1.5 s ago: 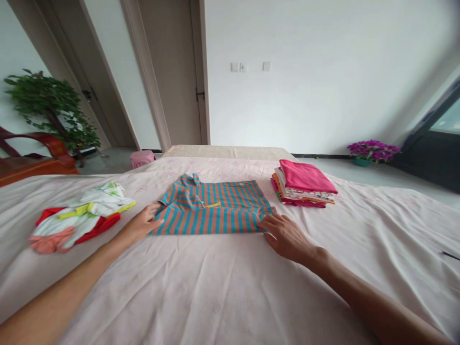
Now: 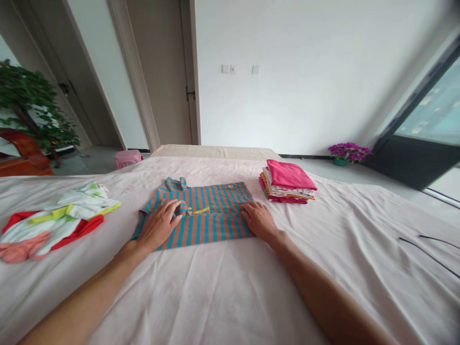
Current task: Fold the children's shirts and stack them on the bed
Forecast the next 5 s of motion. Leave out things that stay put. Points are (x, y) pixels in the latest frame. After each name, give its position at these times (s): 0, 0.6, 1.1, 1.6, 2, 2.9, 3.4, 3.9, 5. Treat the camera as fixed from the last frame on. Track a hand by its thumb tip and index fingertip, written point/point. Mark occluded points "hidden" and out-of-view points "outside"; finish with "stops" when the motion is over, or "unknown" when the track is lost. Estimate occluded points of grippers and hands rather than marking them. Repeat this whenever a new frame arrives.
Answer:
left hand: (178, 214)/(182, 201) (175, 223)/(171, 209) (124, 232)/(126, 232) (124, 248)/(123, 252) (108, 225)/(114, 229) (167, 215)/(168, 205) (170, 218)/(163, 203) (170, 218)/(165, 206) (170, 184)/(167, 186)
right hand: (244, 211)/(241, 207) (255, 210)/(256, 208) (252, 209)/(248, 204) (240, 216)/(241, 216) (239, 216)/(234, 211) (222, 208)/(224, 214) (182, 200)/(189, 203) (173, 211)/(173, 201) (237, 181)/(233, 183)

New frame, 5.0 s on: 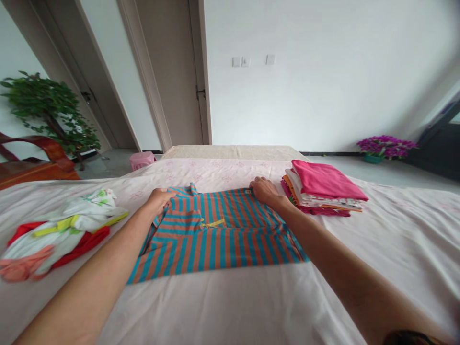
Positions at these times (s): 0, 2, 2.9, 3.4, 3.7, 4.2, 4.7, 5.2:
teal and orange striped shirt: (217, 230) (218, 239) (221, 241) (222, 240) (222, 239) (221, 240) (215, 238) (218, 236)
left hand: (179, 191)/(175, 193) (147, 221)/(142, 219) (169, 254)/(176, 246) (170, 254)/(180, 252) (173, 252)/(172, 255) (171, 240)/(172, 251) (149, 218)/(161, 209) (151, 215)/(157, 211)
right hand: (255, 187)/(251, 189) (286, 224)/(275, 224) (291, 233)/(278, 231) (286, 209)/(274, 204) (293, 219)/(282, 218) (279, 223)/(269, 222) (204, 252)/(184, 249) (184, 256)/(176, 258)

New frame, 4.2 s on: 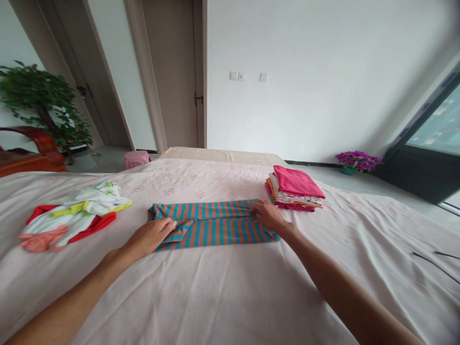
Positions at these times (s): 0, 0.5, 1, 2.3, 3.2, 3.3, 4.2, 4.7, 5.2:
left hand: (175, 220)/(174, 230) (154, 206)/(164, 199) (154, 204)/(159, 202) (194, 233)/(194, 216) (187, 241)/(186, 223) (186, 243)/(185, 224) (182, 244)/(183, 225) (182, 245)/(183, 226) (180, 234)/(179, 219)
right hand: (260, 212)/(252, 212) (200, 230)/(185, 227) (184, 233)/(178, 235) (245, 220)/(245, 207) unknown

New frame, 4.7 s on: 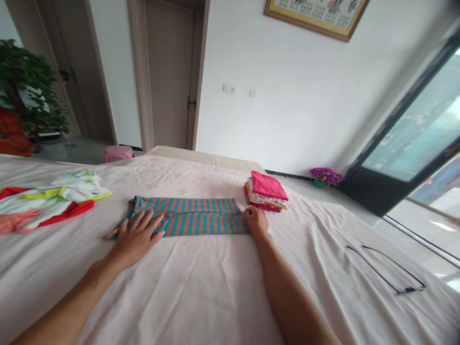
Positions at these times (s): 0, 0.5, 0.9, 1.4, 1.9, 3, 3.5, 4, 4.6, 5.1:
teal and orange striped shirt: (188, 217) (186, 216) (184, 217) (183, 217) (182, 216) (165, 216) (170, 216) stops
left hand: (160, 232)/(163, 216) (160, 221)/(160, 208) (159, 222)/(159, 211) (162, 224)/(162, 214) (159, 222)/(161, 215) (146, 219)/(160, 211) (163, 205)/(168, 201) (179, 195)/(177, 195) (180, 195)/(177, 199) (176, 199)/(175, 196)
right hand: (247, 211)/(246, 213) (234, 205)/(241, 209) stops

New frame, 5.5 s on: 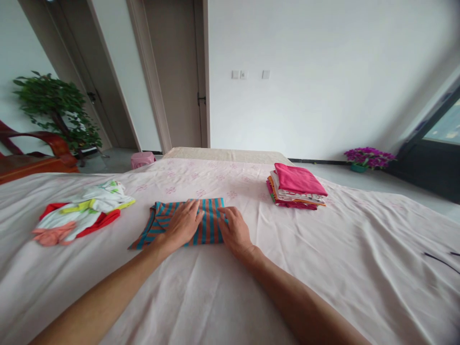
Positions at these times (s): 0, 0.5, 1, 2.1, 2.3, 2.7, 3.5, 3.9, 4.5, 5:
teal and orange striped shirt: (188, 223) (187, 223) (213, 218) (190, 222) (194, 221) (198, 220) (194, 219) stops
left hand: (202, 212)/(201, 201) (201, 221)/(200, 208) (224, 209)/(229, 203) (174, 221)/(173, 207) (175, 219)/(181, 209) (189, 228)/(191, 216) (192, 242)/(195, 237) (191, 234)/(194, 234) (195, 233)/(197, 232) (187, 236)/(193, 237)
right hand: (221, 218)/(217, 210) (213, 210)/(213, 210) (228, 192)/(231, 194) (200, 219)/(199, 208) (212, 201)/(219, 197) (208, 202)/(213, 198) (212, 237)/(208, 237) (207, 248)/(204, 233) (208, 244)/(203, 235) (212, 233)/(206, 234)

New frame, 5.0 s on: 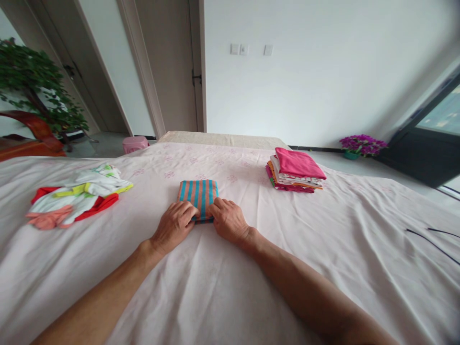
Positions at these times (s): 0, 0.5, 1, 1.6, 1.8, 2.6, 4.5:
left hand: (191, 217)/(196, 219) (178, 206)/(180, 209) (206, 198)/(204, 188) (194, 200)/(192, 189) (190, 204)/(187, 192) (170, 193)/(170, 186) unknown
right hand: (215, 215)/(210, 215) (223, 205)/(213, 202) (211, 209)/(206, 200) (209, 191)/(215, 182) (217, 191)/(224, 186) (207, 190)/(208, 192) unknown

